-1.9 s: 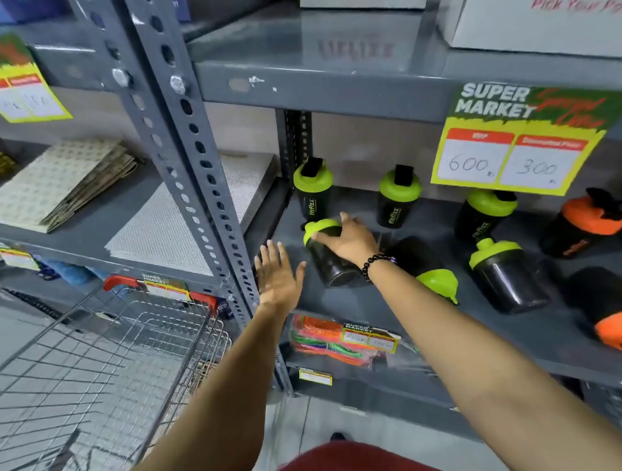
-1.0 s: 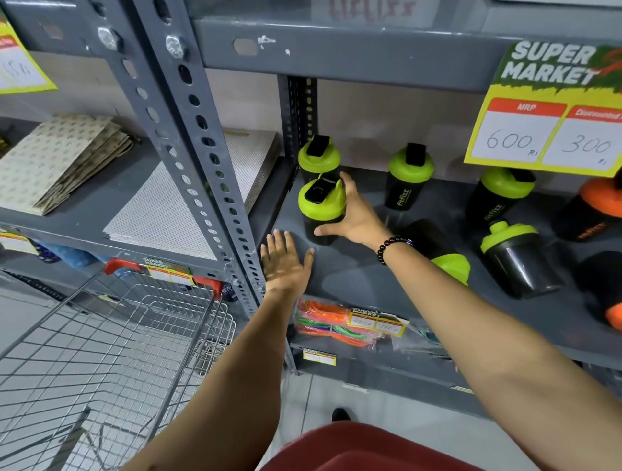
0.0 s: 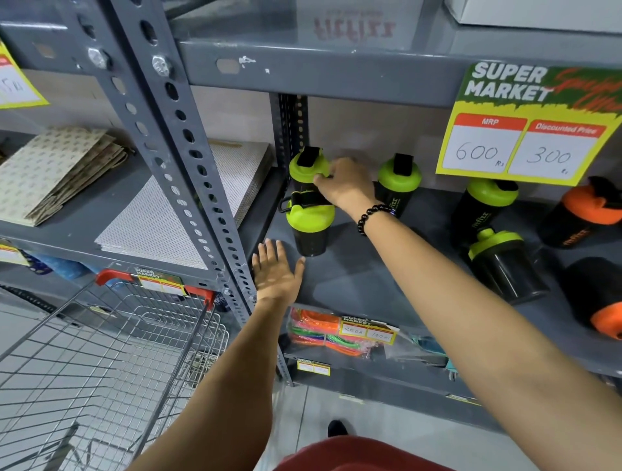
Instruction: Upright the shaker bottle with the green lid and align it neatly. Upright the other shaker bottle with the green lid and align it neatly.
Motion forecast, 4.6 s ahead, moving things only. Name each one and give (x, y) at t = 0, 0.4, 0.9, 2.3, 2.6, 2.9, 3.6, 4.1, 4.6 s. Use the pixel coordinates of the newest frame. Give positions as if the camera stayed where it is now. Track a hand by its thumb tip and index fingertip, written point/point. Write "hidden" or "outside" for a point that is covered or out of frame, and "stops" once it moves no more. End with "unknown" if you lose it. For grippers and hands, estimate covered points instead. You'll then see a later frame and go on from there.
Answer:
black shaker bottle with green lid: hidden hidden hidden (421, 258) (419, 250) (411, 244) (407, 242) stops
black shaker bottle with green lid: (506, 264) (506, 264) (506, 264) (506, 264) (506, 264) (506, 264) (506, 264) (506, 264) (499, 254)
left hand: (300, 257)/(275, 240) (300, 257)/(276, 239) (300, 257)/(276, 240) (377, 275)/(349, 251) (377, 275)/(351, 251) (377, 274)/(351, 250) (378, 274)/(352, 250) (378, 275)/(352, 251) (411, 302)/(382, 270)
right hand: (309, 181)/(322, 180) (300, 203)/(299, 189) (309, 202)/(292, 194) (426, 287)/(436, 240) (416, 233)/(415, 222) (409, 221)/(409, 225) (407, 209)/(419, 210) (405, 212)/(417, 216) (477, 247)/(492, 247)

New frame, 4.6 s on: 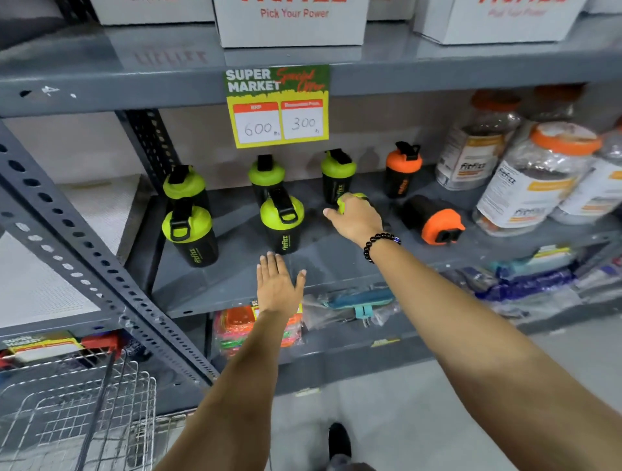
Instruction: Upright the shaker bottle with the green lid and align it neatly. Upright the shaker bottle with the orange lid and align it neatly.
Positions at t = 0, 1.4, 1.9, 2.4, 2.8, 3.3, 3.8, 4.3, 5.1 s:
black shaker bottle with green lid: (356, 212) (348, 199) (362, 209) (361, 212) (357, 213) stops
black shaker bottle with orange lid: (431, 219) (431, 219) (431, 219) (431, 219) (431, 219) (431, 219) (415, 217) (416, 227) (404, 210)
left hand: (302, 269)/(274, 253) (340, 244)/(315, 232) (339, 245)/(316, 233) (341, 245)/(316, 232) (341, 244)/(316, 231) (341, 244)/(317, 231) (368, 257)/(346, 242) (409, 245)/(388, 227) (410, 241)/(388, 225)
right hand: (329, 208)/(342, 206) (347, 216)/(370, 174) (367, 189)/(370, 156) (360, 194)/(365, 187) (346, 187)/(364, 186) (344, 184)/(364, 188) (420, 216)/(431, 204) (454, 249)/(444, 207) (425, 180)/(423, 183)

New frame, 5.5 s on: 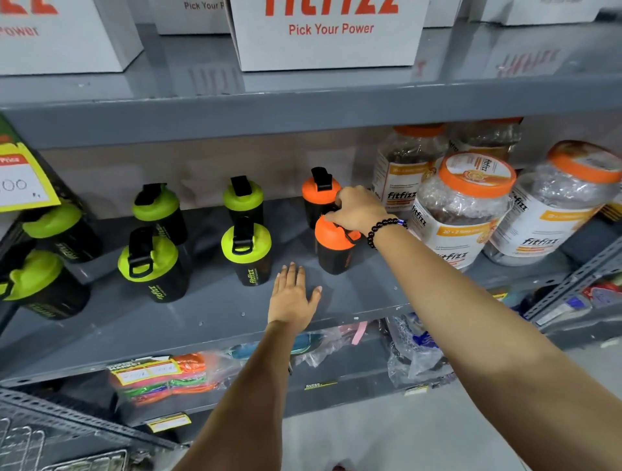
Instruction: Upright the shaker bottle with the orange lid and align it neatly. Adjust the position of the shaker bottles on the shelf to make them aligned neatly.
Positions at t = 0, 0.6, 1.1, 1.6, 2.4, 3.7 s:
black shaker bottle with green lid: (41, 285) (41, 285) (41, 285) (41, 285) (41, 285) (58, 286)
black shaker bottle with green lid: (248, 253) (248, 253) (252, 254) (250, 259) (251, 262) (230, 258)
black shaker bottle with orange lid: (336, 243) (337, 244) (338, 245) (338, 251) (339, 253) (301, 258)
left hand: (317, 285)/(298, 263) (317, 282)/(300, 262) (265, 217)/(240, 212) (268, 238)/(246, 232) (270, 238)/(243, 233) (59, 261)/(16, 232)
right hand: (329, 216)/(343, 216) (328, 213)/(344, 216) (326, 220)/(342, 214) (326, 227)/(339, 230) (327, 228)/(341, 230) (115, 249)/(156, 223)

